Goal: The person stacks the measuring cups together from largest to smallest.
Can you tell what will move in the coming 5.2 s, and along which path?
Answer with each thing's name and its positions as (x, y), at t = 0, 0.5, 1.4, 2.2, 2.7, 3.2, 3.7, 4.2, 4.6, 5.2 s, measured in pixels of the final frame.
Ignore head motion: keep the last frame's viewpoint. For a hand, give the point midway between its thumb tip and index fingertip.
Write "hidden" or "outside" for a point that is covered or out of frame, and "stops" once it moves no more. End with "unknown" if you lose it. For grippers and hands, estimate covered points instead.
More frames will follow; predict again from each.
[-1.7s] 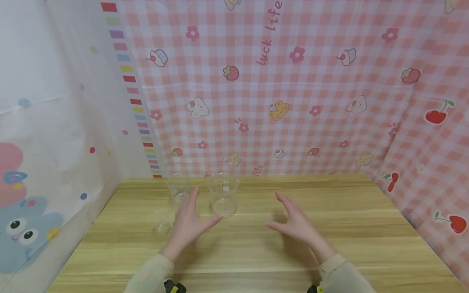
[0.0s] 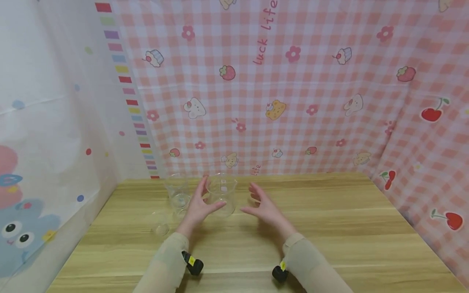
large clear measuring cup: (222, 195) (222, 195) (228, 198) (248, 205) (252, 208) stops
left hand: (216, 186) (215, 186) (220, 189) (240, 195) (244, 197) (244, 198) (240, 201) (235, 204) (227, 204) (216, 197)
right hand: (244, 192) (236, 189) (233, 189) (252, 195) stops

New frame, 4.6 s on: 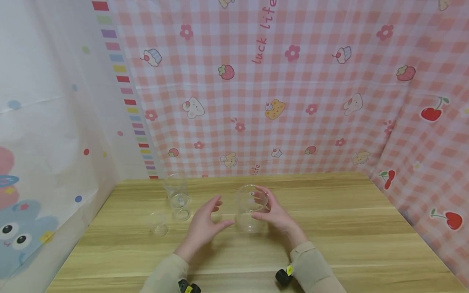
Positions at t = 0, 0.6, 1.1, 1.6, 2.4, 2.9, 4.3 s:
left hand: (226, 204) (216, 198) (202, 190) (192, 184) (182, 171) (183, 170) (185, 181)

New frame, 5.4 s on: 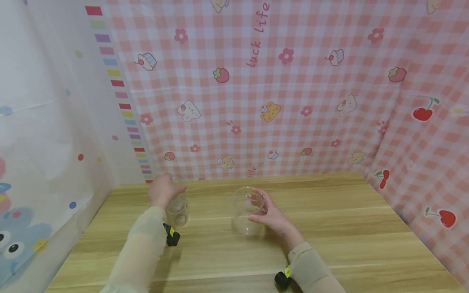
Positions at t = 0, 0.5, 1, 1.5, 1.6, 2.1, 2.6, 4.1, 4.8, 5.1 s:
medium clear measuring cup: (175, 194) (179, 192) (186, 189) (197, 188) (199, 188) (204, 185) (208, 182) (231, 181) (244, 185) (244, 187)
left hand: (181, 185) (181, 178) (188, 175) (197, 174) (199, 174) (203, 175) (206, 172) (233, 172) (245, 177) (246, 179)

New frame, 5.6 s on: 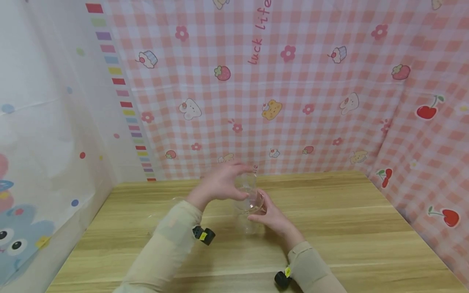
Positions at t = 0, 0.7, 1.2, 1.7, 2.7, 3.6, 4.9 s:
medium clear measuring cup: (246, 191) (247, 200) (247, 203) (247, 205) (248, 207) (249, 208) (250, 211)
left hand: (250, 182) (251, 188) (251, 192) (251, 195) (252, 198) stops

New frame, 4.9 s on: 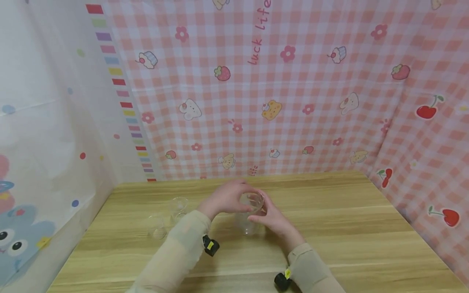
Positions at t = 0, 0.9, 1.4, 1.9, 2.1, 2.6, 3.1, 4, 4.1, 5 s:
left hand: (254, 199) (253, 198) (253, 198) (252, 198) (250, 199) (241, 201) (227, 200) (205, 196) (202, 195) (192, 194)

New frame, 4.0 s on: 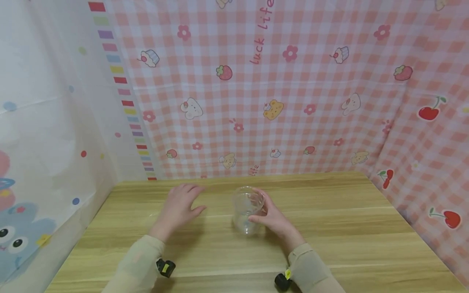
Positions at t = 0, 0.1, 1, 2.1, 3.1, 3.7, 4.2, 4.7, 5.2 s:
small clear measuring cup: (180, 210) (180, 210) (180, 210) (181, 210) (184, 211) (188, 213) (193, 213) (199, 212) (205, 213)
left hand: (206, 195) (203, 194) (193, 193) (188, 198) (189, 202) (193, 203) (198, 203) (204, 204) (210, 204)

